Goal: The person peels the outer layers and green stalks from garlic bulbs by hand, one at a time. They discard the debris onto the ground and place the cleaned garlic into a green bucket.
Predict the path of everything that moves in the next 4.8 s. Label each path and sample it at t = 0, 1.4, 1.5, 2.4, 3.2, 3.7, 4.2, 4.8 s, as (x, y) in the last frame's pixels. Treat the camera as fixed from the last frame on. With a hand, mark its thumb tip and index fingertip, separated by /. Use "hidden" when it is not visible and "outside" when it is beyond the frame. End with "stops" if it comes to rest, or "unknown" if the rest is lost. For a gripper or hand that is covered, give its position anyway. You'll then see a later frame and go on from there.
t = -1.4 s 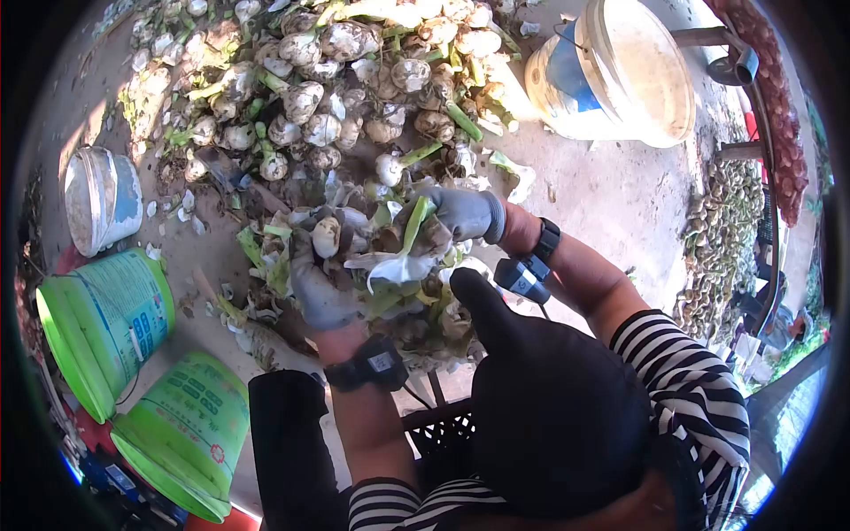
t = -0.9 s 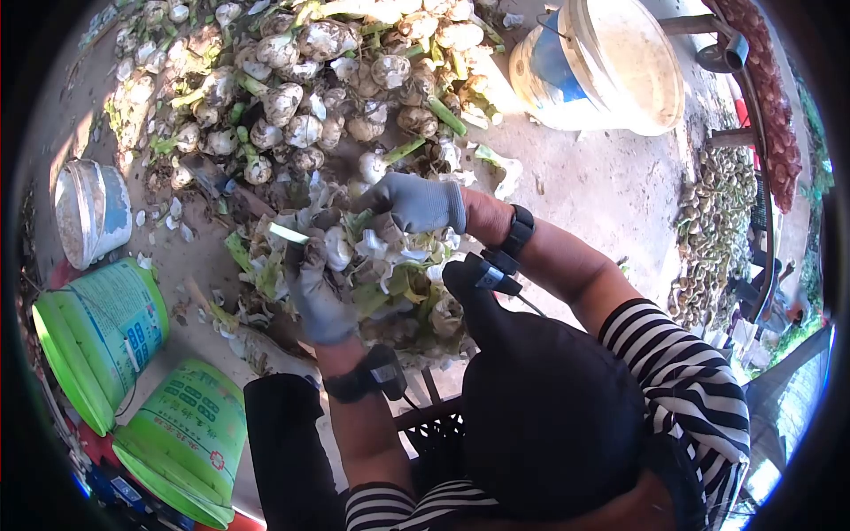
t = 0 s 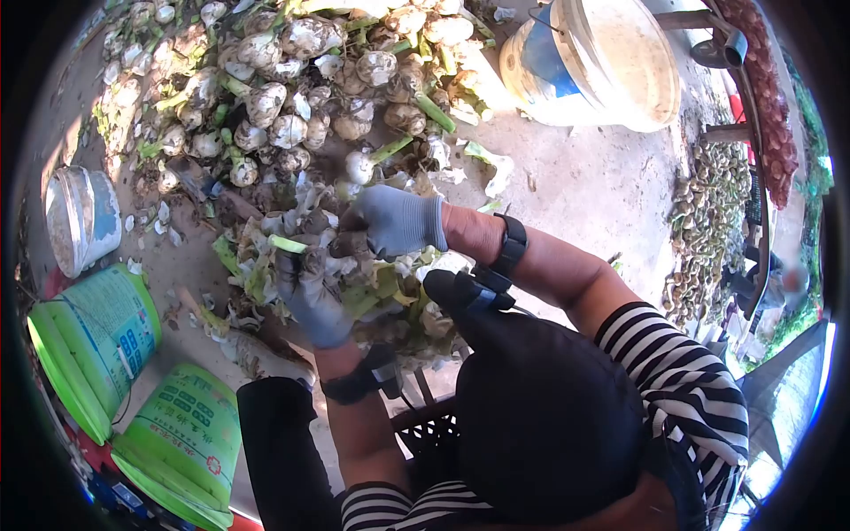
garlic bulb with green stalk: (323, 255) (320, 233) (325, 231) (624, 59) hidden hidden hidden hidden
garlic bulb with green stalk: (359, 166) (359, 166) (359, 166) (359, 166) (370, 165) (381, 223) (371, 223) (355, 214)
left hand: (308, 253)/(305, 231) (297, 246)/(293, 224) (297, 248)/(295, 225) (362, 184)/(354, 163) (371, 185)/(367, 148) (394, 237)/(380, 198) (353, 220)/(358, 204) (338, 208)/(333, 191)
right hand: (348, 248)/(345, 239) (378, 238)/(355, 234) (373, 220)/(359, 215) (501, 137)/(491, 93) (404, 162)/(405, 153) (400, 203)/(390, 202) (420, 221)/(411, 219) (399, 223)/(389, 203)

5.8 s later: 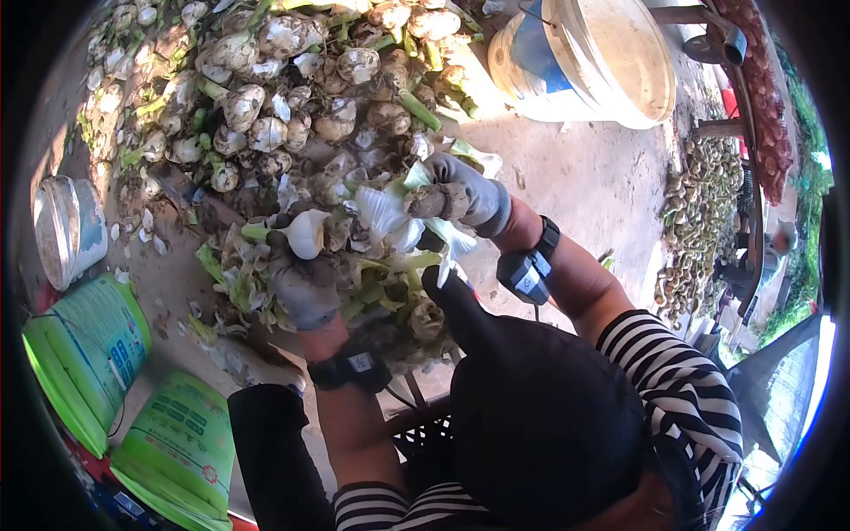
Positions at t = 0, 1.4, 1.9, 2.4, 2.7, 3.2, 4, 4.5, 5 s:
garlic bulb with green stalk: (307, 234) (322, 228) (210, 302) hidden hidden hidden hidden hidden hidden
garlic bulb with green stalk: (357, 64) (357, 64) (357, 64) (330, 153) (370, 210) (363, 228) (349, 226) (361, 231) (334, 222)
left hand: (269, 240)/(279, 215) (300, 222)/(317, 204) (191, 322)/(191, 258) (315, 213)/(312, 175) (393, 231)/(366, 190) (363, 250)/(337, 204) (356, 249)/(342, 210) (346, 228)/(344, 207) (319, 226)/(304, 202)
right hand: (410, 214)/(395, 210) (361, 240)/(363, 219) (406, 178)/(401, 169) (359, 162)/(352, 131) (369, 201)/(365, 185) (392, 189)/(395, 171) (382, 211)/(374, 204) (391, 216)/(382, 214) (369, 220)/(355, 206)

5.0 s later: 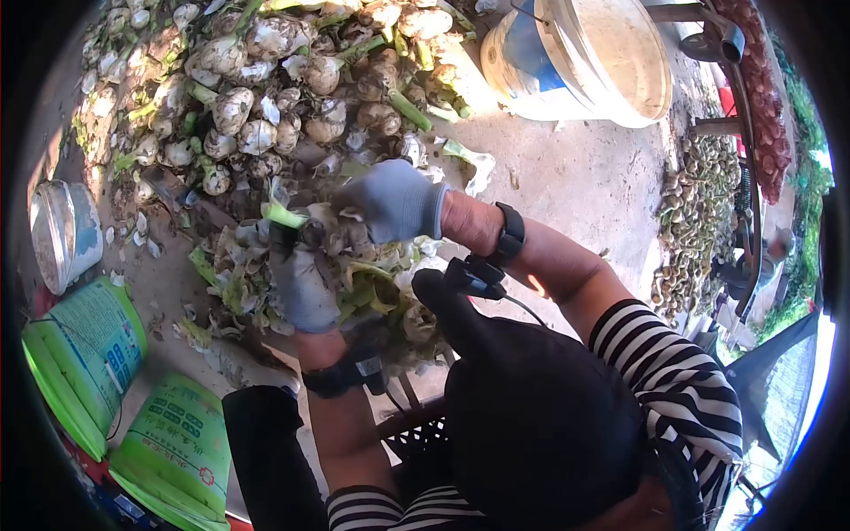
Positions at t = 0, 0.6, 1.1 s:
left hand: (308, 230)/(293, 205) (297, 237)/(287, 211) (279, 247)/(290, 221)
right hand: (358, 223)/(344, 209) (359, 221)/(346, 209) (397, 233)/(374, 228)

